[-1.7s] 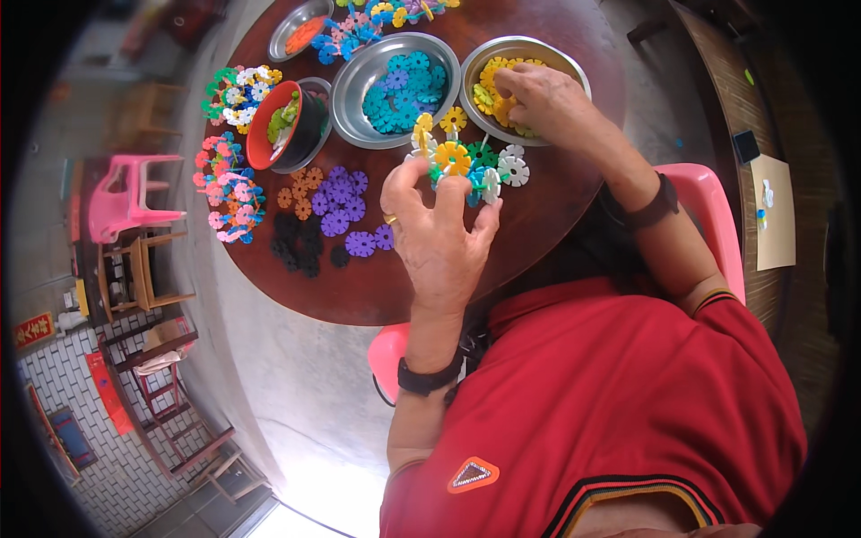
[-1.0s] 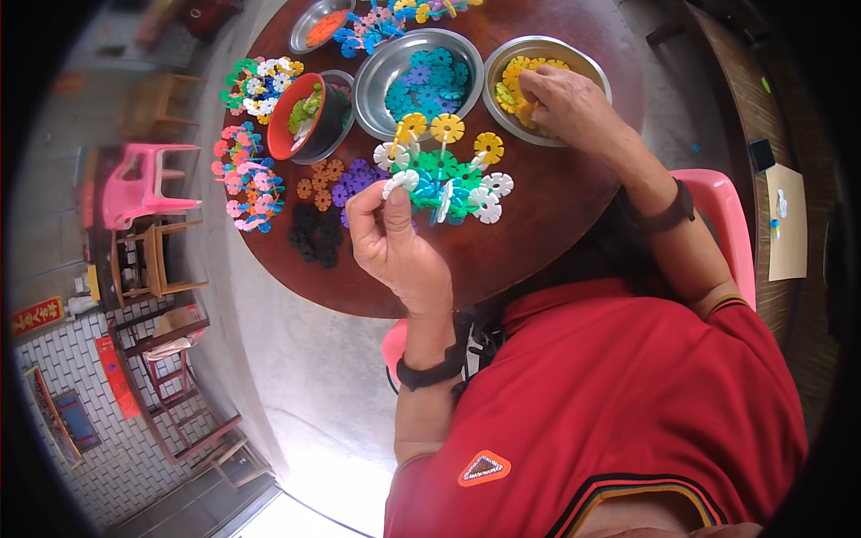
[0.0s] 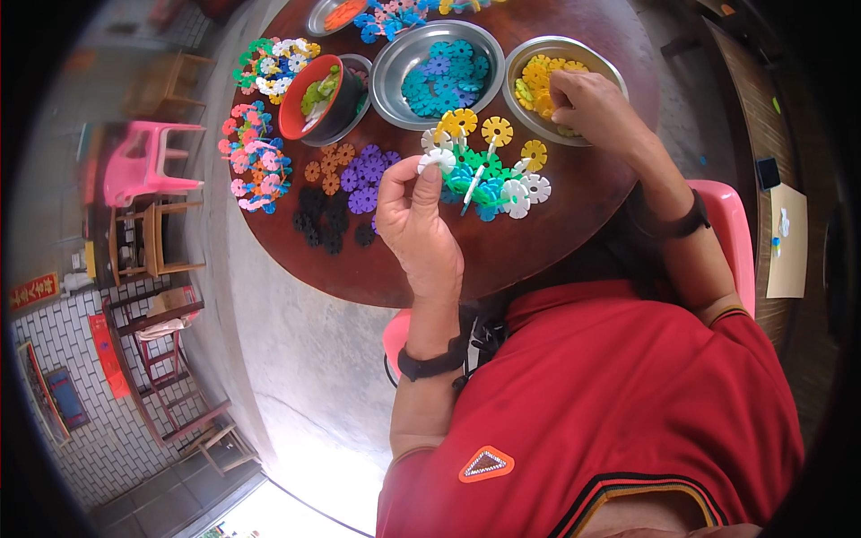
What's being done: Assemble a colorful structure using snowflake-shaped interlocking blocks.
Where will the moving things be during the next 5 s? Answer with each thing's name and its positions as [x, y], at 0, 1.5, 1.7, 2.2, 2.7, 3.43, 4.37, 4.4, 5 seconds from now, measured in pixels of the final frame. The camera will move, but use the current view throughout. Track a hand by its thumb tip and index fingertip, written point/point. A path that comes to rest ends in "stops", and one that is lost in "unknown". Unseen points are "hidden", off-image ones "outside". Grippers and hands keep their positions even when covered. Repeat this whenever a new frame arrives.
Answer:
green, white and yellow snowflake structure: [482, 171] [493, 174] [496, 178] [505, 191] [486, 175] [494, 159] [500, 180] stops
yellow snowflake block: hidden [507, 157] [510, 161] [512, 171] [474, 152] [461, 139] hidden hidden hidden
left hand: [431, 163]/[428, 156] [483, 168]/[471, 166] [490, 173]/[477, 171] [495, 176]/[483, 173] [458, 164]/[449, 165] [457, 156]/[421, 140] [461, 162]/[452, 172] stops
right hand: [561, 105]/[565, 96] [511, 143]/[503, 132] [517, 154]/[506, 142] [515, 160]/[502, 156] [549, 98]/[542, 80] [557, 92]/[557, 80] [496, 140]/[485, 122] stops

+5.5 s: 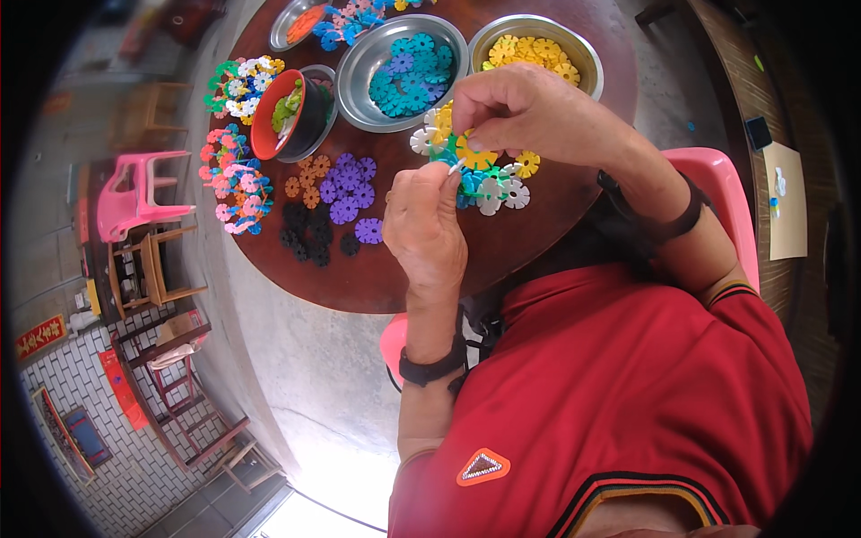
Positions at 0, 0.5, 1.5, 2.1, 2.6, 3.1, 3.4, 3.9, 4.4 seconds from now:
green, white and yellow snowflake structure: [475, 169] [478, 165] [485, 175] [471, 150] [477, 180] [480, 178] [487, 171] [489, 177] [493, 179]
yellow snowflake block: [476, 149] [481, 153] [485, 163] [477, 120] hidden hidden hidden hidden hidden
yellow snowflake block: hidden hidden hidden hidden hidden hidden [509, 90] [470, 140] [485, 152]
left hand: [455, 168]/[445, 164] [457, 167]/[445, 167] [465, 173]/[456, 172] [490, 189]/[452, 166] [415, 170]/[408, 169] [430, 160]/[423, 159] [434, 160]/[427, 161] [442, 162]/[434, 162] [456, 164]/[443, 164]
right hand: [473, 139]/[471, 128] [480, 140]/[502, 141] [480, 151]/[503, 153] [474, 100]/[473, 117] [548, 49]/[550, 45] [556, 82]/[558, 69] [520, 94]/[520, 83] [474, 132]/[473, 125] [485, 134]/[485, 133]

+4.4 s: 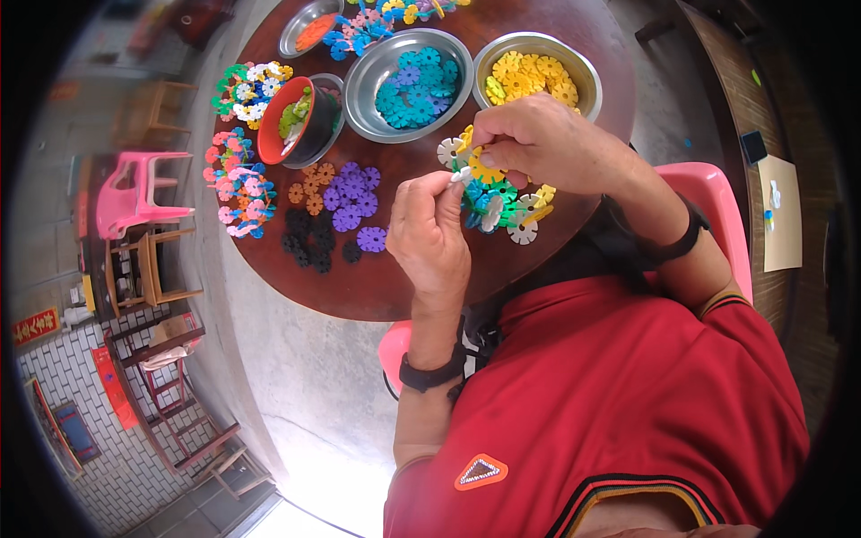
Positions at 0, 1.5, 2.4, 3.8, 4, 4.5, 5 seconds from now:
green, white and yellow snowflake structure: [494, 191] [512, 205] [503, 203] [513, 194] [508, 169] [484, 205] [479, 196]
yellow snowflake block: [487, 164] [507, 176] [501, 178] [505, 175] [520, 140] [501, 226] [494, 198]
left hand: [459, 176]/[446, 175] [484, 183]/[471, 183] [478, 183]/[466, 184] [489, 187]/[472, 173] [518, 219]/[480, 186] [445, 181]/[434, 182] [441, 171]/[432, 176]
right hand: [488, 147]/[488, 146] [513, 168]/[508, 149] [506, 172]/[495, 153] [511, 167]/[522, 178] [520, 134]/[521, 142] [550, 70]/[551, 70] [555, 94]/[555, 83]

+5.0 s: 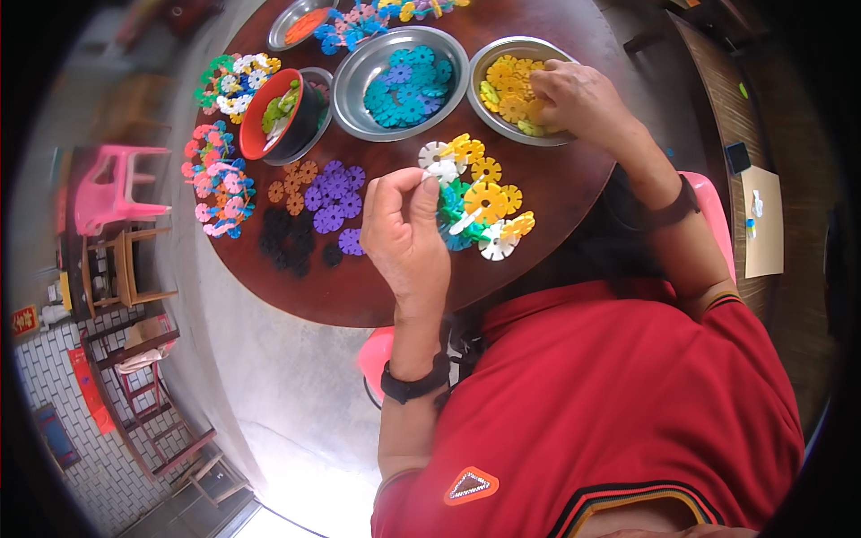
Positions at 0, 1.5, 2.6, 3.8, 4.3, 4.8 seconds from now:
green, white and yellow snowflake structure: [470, 199] [473, 202] [480, 203] [477, 178] [473, 181] [460, 181]
yellow snowflake block: [486, 202] [489, 194] [506, 212] [468, 213] hidden hidden
yellow snowflake block: hidden [466, 151] [477, 162] [437, 163] [417, 166] [411, 165]
left hand: [432, 172]/[422, 177] [432, 173]/[423, 175] [451, 178]/[440, 175] [427, 176]/[418, 177] [416, 173]/[418, 166] [387, 165]/[387, 156]
right hand: [547, 99]/[548, 88] [474, 131]/[482, 139] [478, 149]/[485, 154] [501, 140]/[515, 158] [525, 138]/[516, 133] [533, 137]/[525, 105]

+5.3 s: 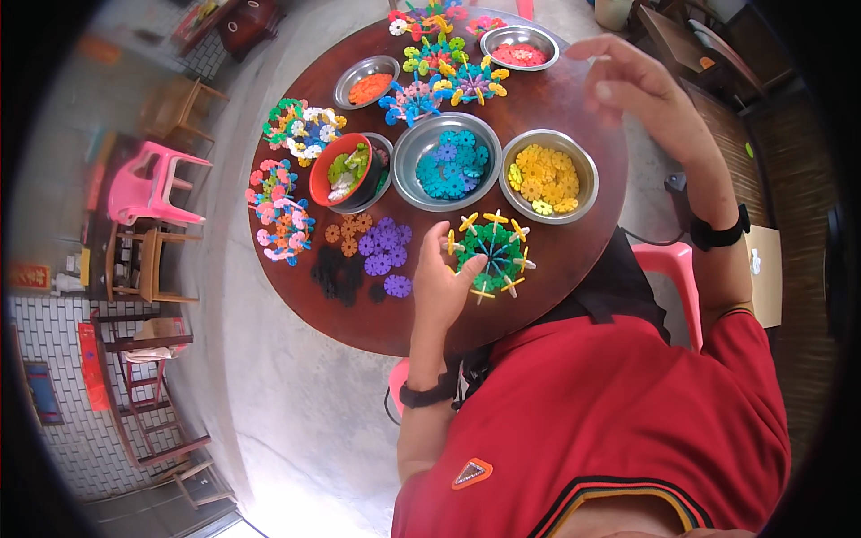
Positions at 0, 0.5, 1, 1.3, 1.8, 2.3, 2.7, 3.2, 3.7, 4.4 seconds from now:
green, white and yellow snowflake structure: [490, 254] [477, 252] [513, 137] [540, 91] [548, 97] stops
left hand: [481, 254]/[447, 223] [448, 236]/[444, 222] [485, 121]/[477, 118] [510, 83]/[494, 75] [534, 98]/[511, 83] [417, 168]/[411, 154] [375, 251]/[366, 239] [376, 234]/[368, 222] [379, 172]/[371, 156] [474, 101]/[458, 95]
right hand: [598, 82]/[570, 53] [578, 171]/[543, 136] [570, 144]/[549, 90] [580, 93]/[561, 61] [579, 100]/[570, 74] [574, 98]/[568, 78] [594, 81]/[595, 66] [648, 91]/[631, 78] [639, 99]/[622, 93] [628, 103]/[612, 96]

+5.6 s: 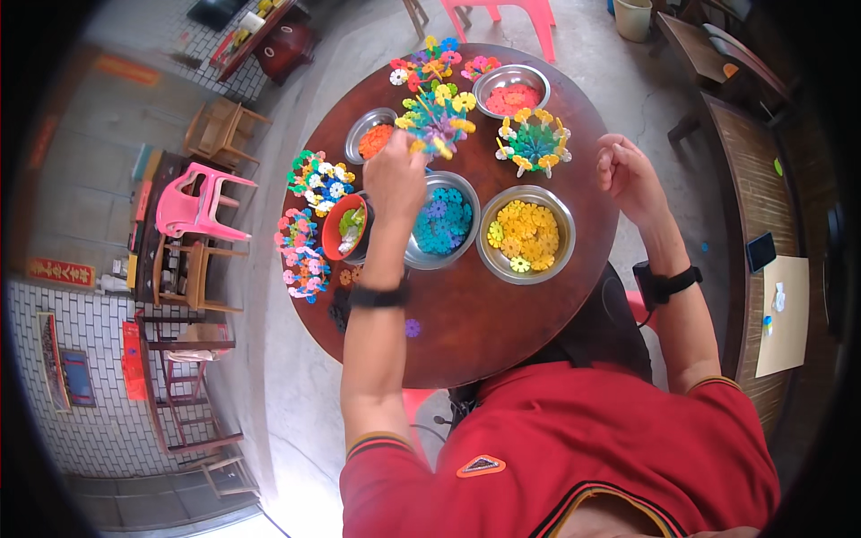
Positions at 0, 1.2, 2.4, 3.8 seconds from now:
teal, purple and yellow snowflake structure: [436, 121] [472, 297] [483, 296] [427, 159]
left hand: [417, 148]/[411, 143] [448, 311]/[442, 306] [457, 310]/[451, 305] [398, 175]/[394, 175]

